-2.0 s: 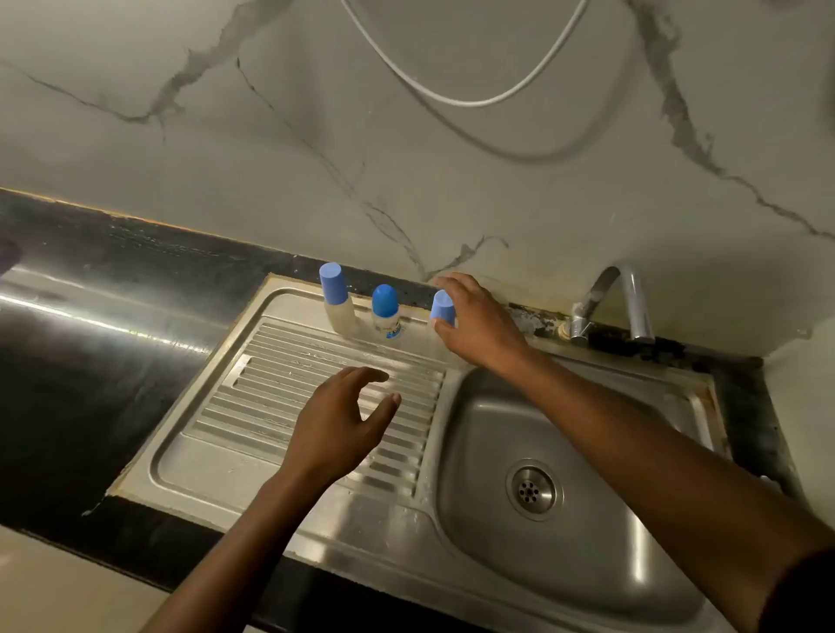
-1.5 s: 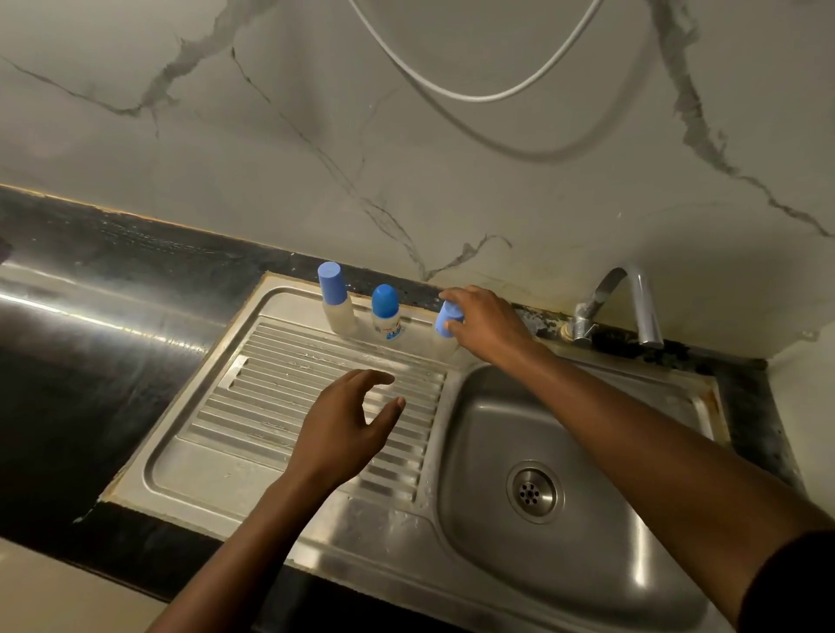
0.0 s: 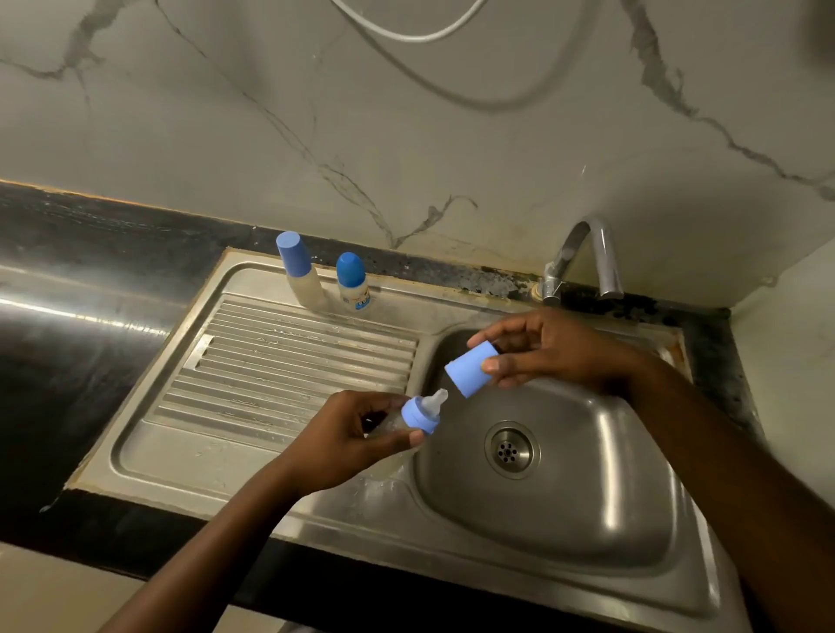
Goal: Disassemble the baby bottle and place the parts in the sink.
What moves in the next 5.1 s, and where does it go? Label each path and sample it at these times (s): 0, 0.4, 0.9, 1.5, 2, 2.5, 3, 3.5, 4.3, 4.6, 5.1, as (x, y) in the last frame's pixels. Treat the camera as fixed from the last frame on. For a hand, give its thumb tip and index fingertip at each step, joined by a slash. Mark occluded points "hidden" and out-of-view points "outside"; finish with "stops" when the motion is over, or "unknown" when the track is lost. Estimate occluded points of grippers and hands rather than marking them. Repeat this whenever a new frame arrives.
small clear bottle body: (390, 429) (380, 420) (374, 416) (367, 420) (395, 408) (422, 427) (446, 456) (457, 449) (476, 409) (470, 404) (466, 411)
periwinkle screw ring: (420, 415) (405, 404) (396, 399) (390, 406) (422, 395) (452, 414) (473, 445) (489, 438) (535, 404) (543, 411) (543, 407)
small clear nipple: (436, 399) (419, 391) (409, 387) (404, 393) (439, 387) (473, 403) (490, 433) (507, 428) (557, 406) (565, 414) (564, 413)
left hand: (419, 432)/(427, 412) (409, 423)/(410, 405) (400, 418)/(400, 396) (395, 423)/(393, 403) (427, 417)/(418, 386) (455, 455)/(440, 414) (464, 485)/(446, 455) (479, 481)/(457, 446) (489, 428)/(481, 398) (477, 419)/(470, 394) (471, 428)/(464, 407)
right hand: (493, 369)/(474, 344) (480, 378)/(477, 359) (461, 389)/(465, 386) (482, 399)/(469, 372) (432, 361)/(424, 366) (438, 416)/(442, 414) (493, 467)/(448, 417) (490, 462)/(468, 404) (530, 428)/(523, 389) (537, 436)/(532, 396) (543, 426)/(539, 389)

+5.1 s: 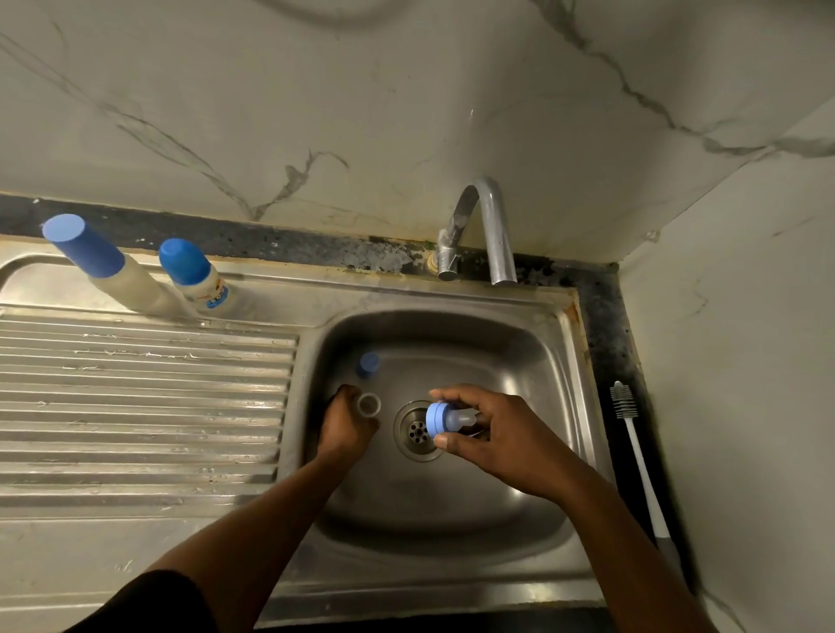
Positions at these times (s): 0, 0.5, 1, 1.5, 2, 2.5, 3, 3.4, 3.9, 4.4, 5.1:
periwinkle screw ring: (437, 419) (431, 419) (398, 435) (370, 463) (388, 467) (394, 453) (359, 458) stops
small clear nipple: (462, 418) (456, 422) (425, 443) (395, 461) (360, 482) (333, 479) (295, 491) (287, 506) (298, 499) (332, 496) hidden
left hand: (373, 425)/(364, 401) (382, 410)/(364, 375) (371, 445)/(391, 429) (349, 481)/(367, 451) (363, 485)/(380, 455) (321, 484)/(337, 478) (282, 495)/(294, 494) (270, 510)/(280, 510) (286, 503)/(295, 504) (325, 500)/(333, 498) (269, 512)/(278, 510)
right hand: (440, 437)/(434, 392) (432, 444)/(430, 397) (401, 467)/(425, 434) (372, 496)/(366, 488) (394, 497)/(375, 483) (396, 480)/(412, 450) (356, 478)/(358, 460) (359, 459)/(368, 463) (374, 452)/(373, 452) (347, 505)/(342, 488) (371, 500)/(373, 498)

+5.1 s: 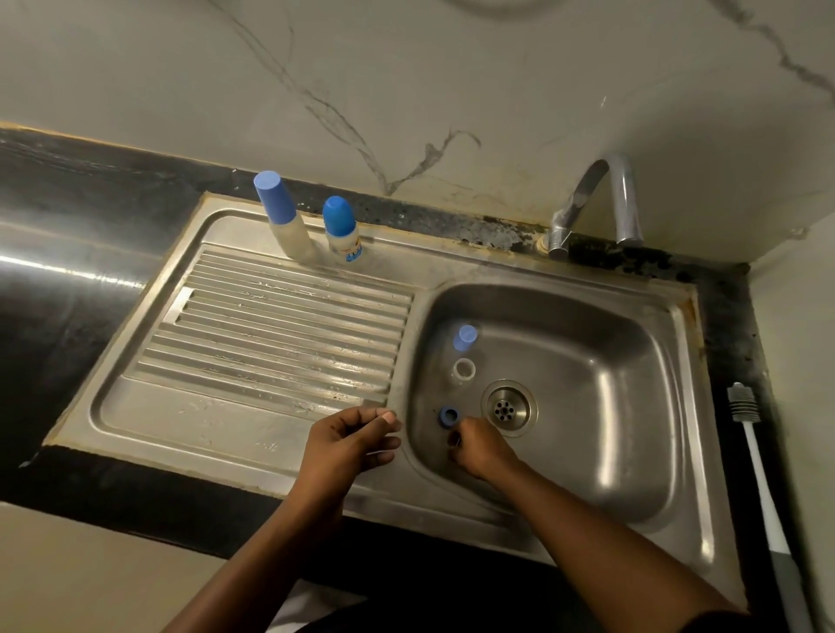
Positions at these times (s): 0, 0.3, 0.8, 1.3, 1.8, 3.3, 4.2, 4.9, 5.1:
dark blue domed cap: (338, 215) (338, 215) (338, 215) (338, 215) (337, 225) (464, 357) (517, 333) (498, 347) (501, 344)
printed clear bottle body: (346, 245) (346, 245) (346, 245) (346, 245) (343, 253) (417, 375) (412, 365) (400, 370) (399, 370)
left hand: (388, 419)/(393, 422) (379, 420)/(384, 423) (357, 377)/(365, 382) (284, 328)/(298, 332) (231, 330)/(248, 330) (453, 390)/(446, 352) (442, 367)/(437, 344) (429, 368)/(423, 341) (429, 371)/(422, 343)
right hand: (457, 455)/(459, 454) (450, 457)/(455, 440) (431, 332)/(443, 344) (329, 237)/(339, 184) (342, 234)/(329, 204) (458, 353)/(452, 340) (509, 343)/(515, 323) (501, 359)/(502, 332) (509, 357)/(509, 322)

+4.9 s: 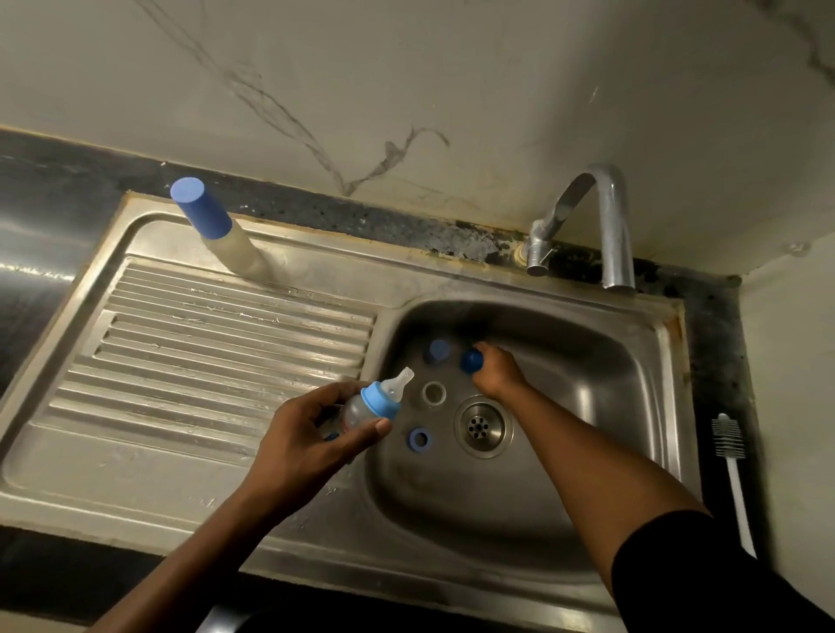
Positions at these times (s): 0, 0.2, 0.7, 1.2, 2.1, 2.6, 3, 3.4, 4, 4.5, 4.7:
printed clear bottle body: (355, 415) (354, 417) (385, 452) (401, 478) (414, 509) (434, 522) (468, 473) (491, 403) (479, 397) (473, 394) (472, 394)
sky blue screw ring: (378, 401) (378, 404) (420, 447) (432, 468) (449, 510) (476, 522) (562, 527) (576, 532) (573, 512) (571, 505) (570, 503)
wide translucent nipple: (397, 384) (397, 387) (446, 438) (463, 454) (479, 499) (506, 512) (598, 531) (609, 538) (602, 516) (600, 510) (599, 508)
left hand: (384, 426)/(378, 390) (383, 430)/(377, 393) (424, 478)/(413, 425) (437, 523)/(417, 455) (440, 562)/(429, 501) (455, 575)/(454, 498) (481, 517)/(484, 456) (496, 424)/(503, 382) (478, 413)/(485, 379) (468, 410)/(484, 374) (468, 408)/(485, 369)
right hand: (475, 376)/(477, 345) (483, 376)/(484, 336) (435, 406)/(427, 402) (412, 474)/(422, 455) (461, 555)/(441, 477) (496, 554)/(463, 509) (566, 557)/(558, 496) (576, 558)/(573, 506) (575, 535)/(572, 486) (572, 526)/(570, 476) (569, 524)/(569, 473)

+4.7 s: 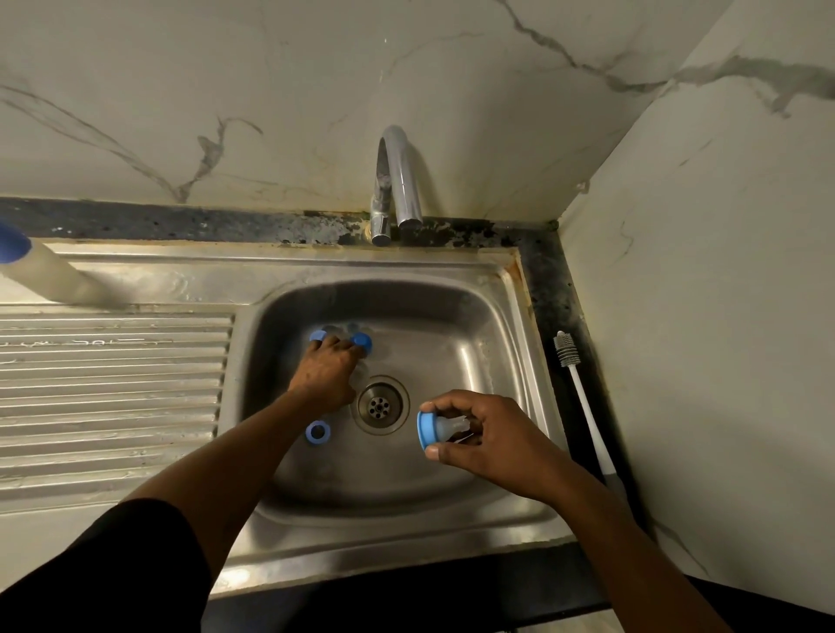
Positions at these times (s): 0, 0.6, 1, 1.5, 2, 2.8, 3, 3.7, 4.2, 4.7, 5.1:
sky blue screw ring: (428, 431) (384, 407) (315, 418) (268, 419) (257, 406) (278, 410) (278, 416) (261, 424) (243, 434) (255, 435) (308, 416)
wide translucent nipple: (453, 427) (411, 408) (343, 419) (284, 428) (266, 421) hidden hidden (239, 431) (257, 443) (223, 447) (190, 430)
left hand: (356, 388)/(365, 348) (345, 376)/(344, 396) (309, 419)/(325, 398) (256, 427)/(274, 400) (249, 422)/(257, 387) (268, 443)/(270, 386) (269, 442)/(267, 385) (248, 450)/(255, 406) (231, 419)/(246, 426) (226, 431)/(241, 443) (178, 429)/(230, 413)
right hand: (430, 449)/(424, 406) (384, 433)/(397, 387) (321, 449)/(332, 402) (273, 449)/(292, 410) (258, 438)/(253, 425) (303, 429)/(298, 412) (305, 432)/(306, 401) (294, 429)/(296, 411) (253, 465)/(274, 402) (247, 469)/(254, 395) (315, 452)/(308, 382)

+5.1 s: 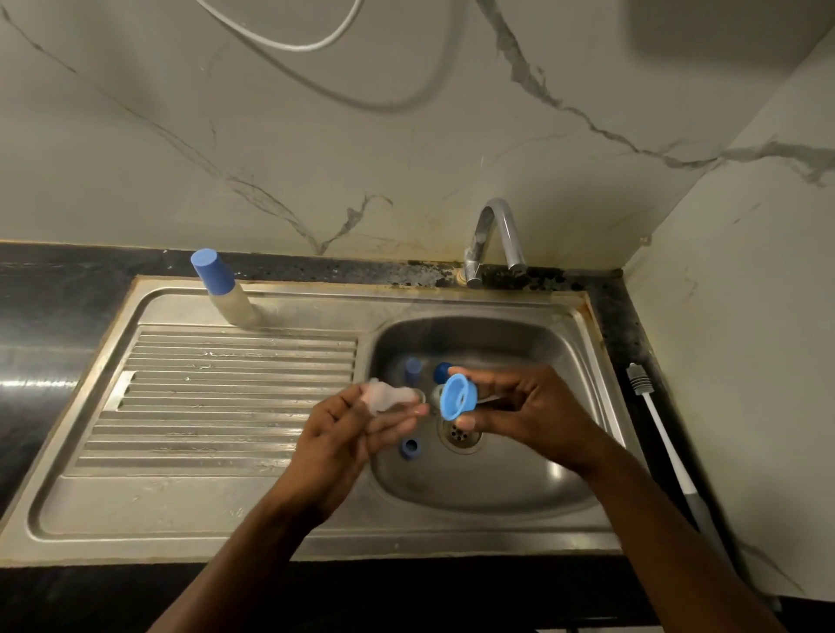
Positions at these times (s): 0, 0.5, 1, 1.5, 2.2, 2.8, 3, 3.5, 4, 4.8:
sky blue screw ring: (457, 398) (462, 427) (441, 442) stops
wide translucent nipple: (389, 397) (391, 422) (389, 448) (395, 462) (426, 452) (435, 468) (437, 472) (444, 483) stops
left hand: (374, 399)/(399, 395) (378, 416)/(384, 426) (377, 441)/(380, 448) (386, 452)/(383, 459) (408, 445)/(408, 445) (363, 455)/(371, 458) (357, 456)/(365, 459) (319, 416)/(328, 423) (225, 370)/(236, 375) (150, 384)/(160, 381)
right hand: (464, 423)/(455, 374) (459, 447)/(461, 412) (451, 455)/(443, 443) (451, 459)/(434, 439) (445, 442)/(437, 438) (457, 477)/(455, 476) (455, 481)/(454, 476) (405, 424)/(411, 425) (233, 314)/(237, 292) (220, 284)/(212, 260)

